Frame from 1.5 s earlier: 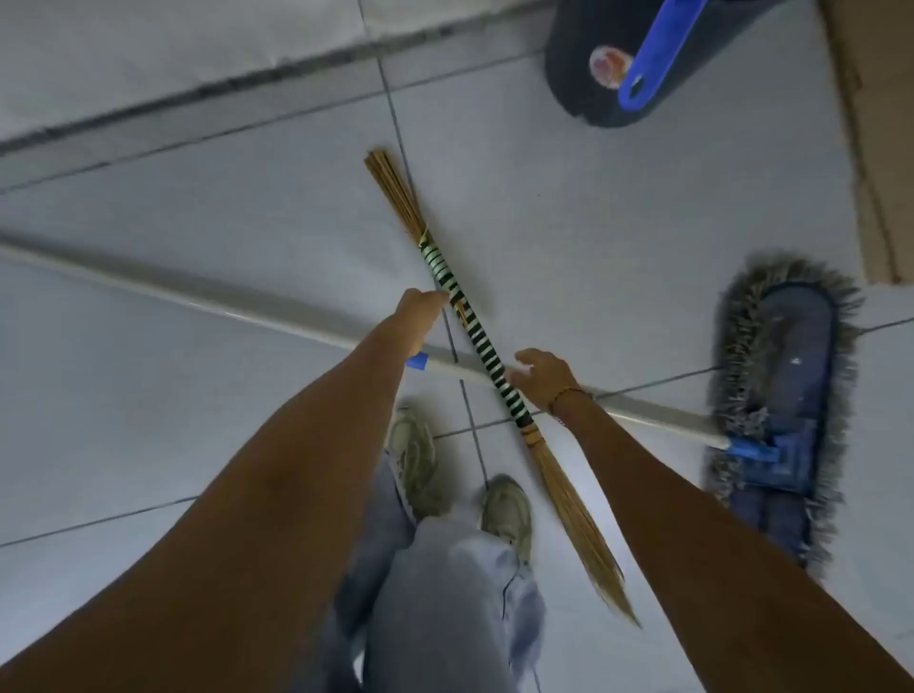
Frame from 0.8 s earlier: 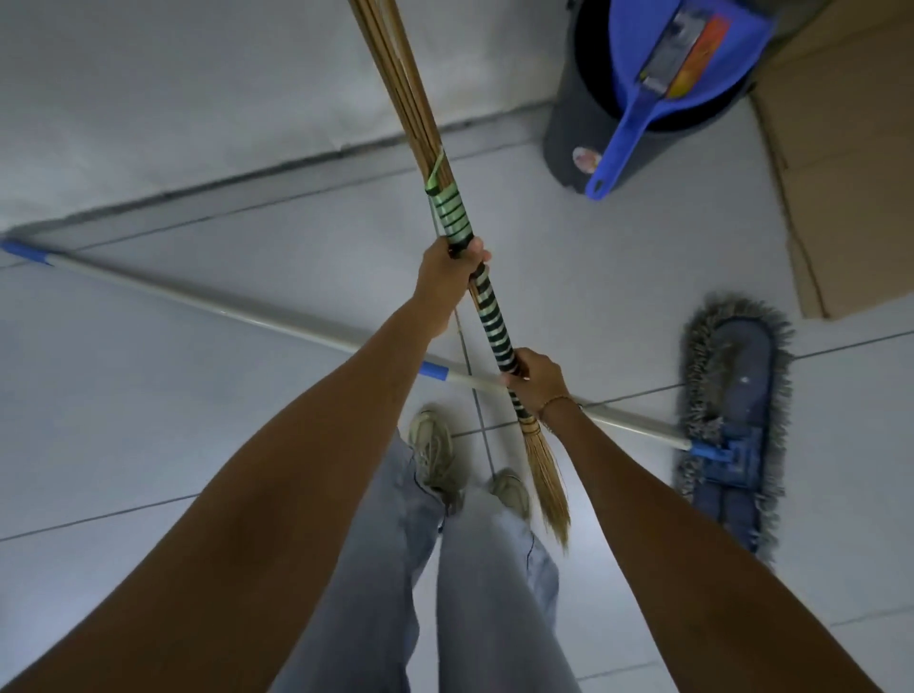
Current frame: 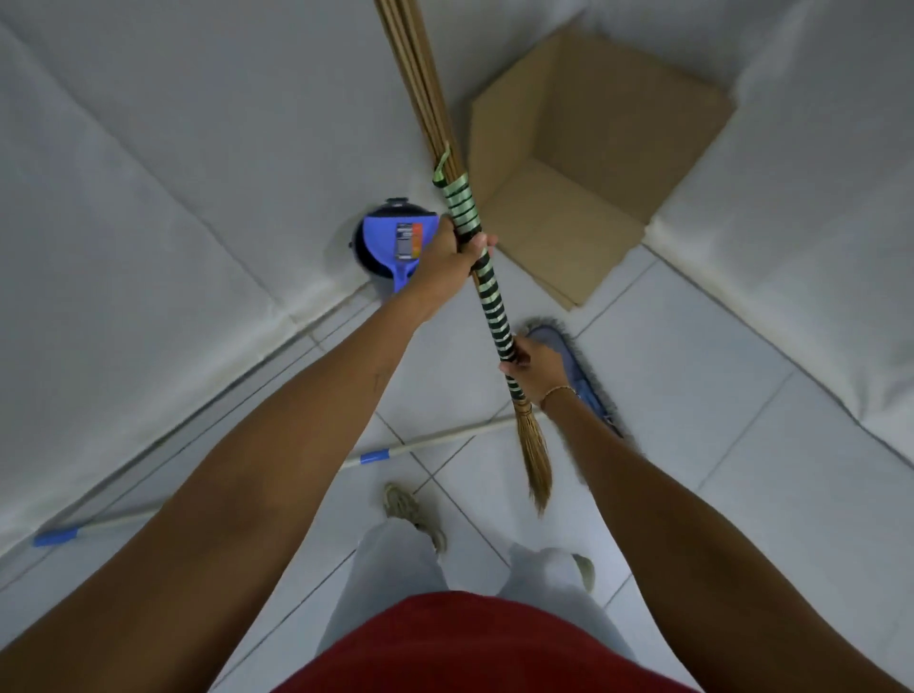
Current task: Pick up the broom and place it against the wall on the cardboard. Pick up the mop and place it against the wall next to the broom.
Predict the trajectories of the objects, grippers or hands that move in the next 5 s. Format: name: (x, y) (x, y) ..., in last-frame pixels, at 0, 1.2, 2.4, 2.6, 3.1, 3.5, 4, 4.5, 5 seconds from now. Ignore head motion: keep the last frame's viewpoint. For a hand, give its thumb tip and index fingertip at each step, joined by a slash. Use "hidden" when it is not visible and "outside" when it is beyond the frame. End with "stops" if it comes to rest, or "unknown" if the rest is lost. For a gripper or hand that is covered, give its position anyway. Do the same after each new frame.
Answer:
straw broom with green and black striped handle: (491, 300) (719, 200) (629, 83) (614, 78) (563, 101) (540, 119) (531, 121) stops
left hand: (482, 241)/(480, 235) (829, 97)/(812, 84) outside outside outside (580, 15)/(571, 12) (562, 21)/(557, 19) (584, 50)/(574, 57) (672, 184)/(640, 190)
right hand: (502, 368)/(505, 351) (752, 235)/(755, 232) (687, 60)/(684, 59) (661, 45)/(659, 45) (601, 57)/(600, 55) (569, 82)/(568, 81) (566, 69)/(564, 71) (592, 63)/(599, 73) (671, 144)/(664, 156)

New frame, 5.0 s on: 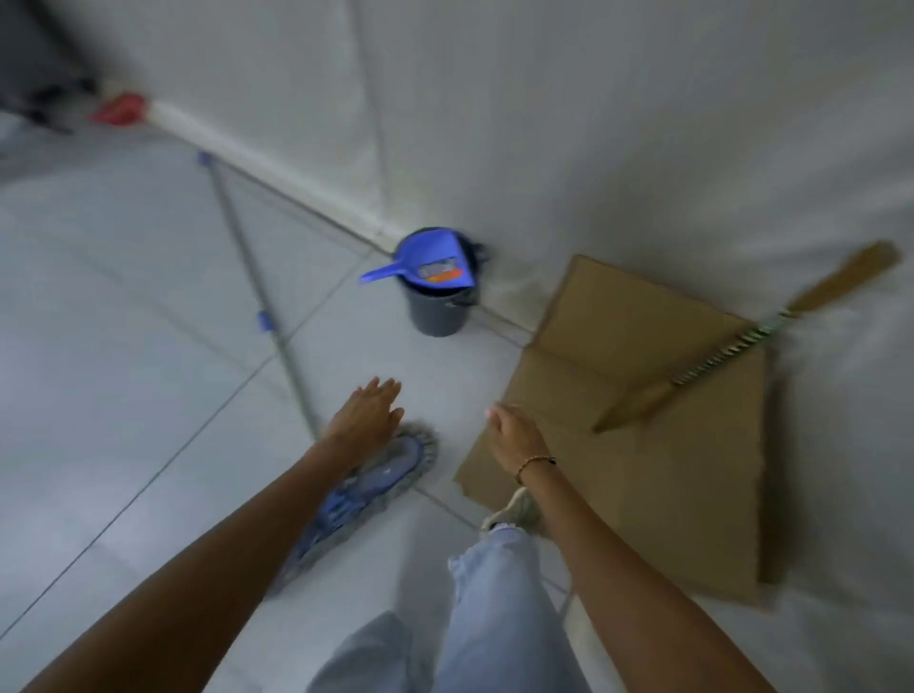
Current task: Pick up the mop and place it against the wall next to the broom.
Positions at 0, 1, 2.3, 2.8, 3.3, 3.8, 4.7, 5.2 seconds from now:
blue flat dust mop with white pole: (266, 320) (266, 320) (266, 320) (266, 320) (265, 317) (271, 315) (207, 133) (201, 124)
left hand: (400, 403)/(396, 374) outside (7, 185)/(19, 170) (78, 171)/(93, 170) (235, 238)/(228, 247) (243, 235)/(243, 239) outside outside
right hand: (493, 413)/(493, 421) (102, 476)/(122, 489) (99, 231)/(102, 246) (151, 219)/(155, 227) (238, 294)/(258, 294) (256, 306)/(266, 305) (194, 137)/(210, 133) (194, 124)/(214, 122)

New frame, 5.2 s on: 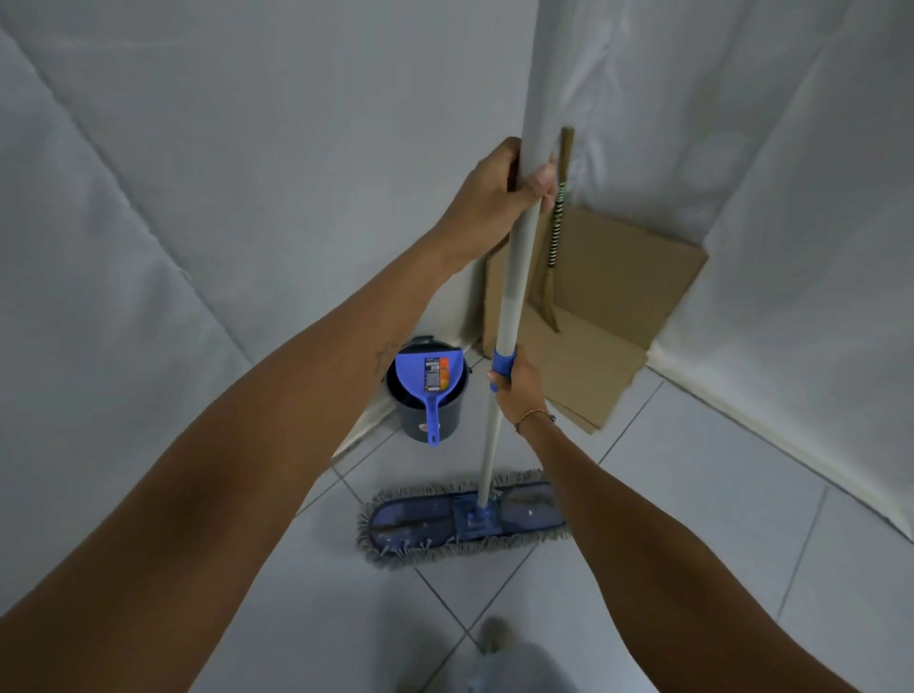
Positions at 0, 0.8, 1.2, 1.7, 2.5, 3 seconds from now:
blue flat dust mop with white pole: (503, 364) (618, 231) (596, 199) (580, 170) (556, 174) (554, 178)
left hand: (550, 168)/(550, 168) (648, 77)/(643, 66) (615, 71)/(605, 65) (590, 68)/(578, 64) (552, 78)/(546, 86) (544, 82)/(540, 94)
right hand: (495, 375)/(496, 358) (601, 248)/(599, 243) (583, 216)/(581, 212) (569, 189)/(567, 186) (545, 194)/(543, 192) (551, 200)/(546, 196)

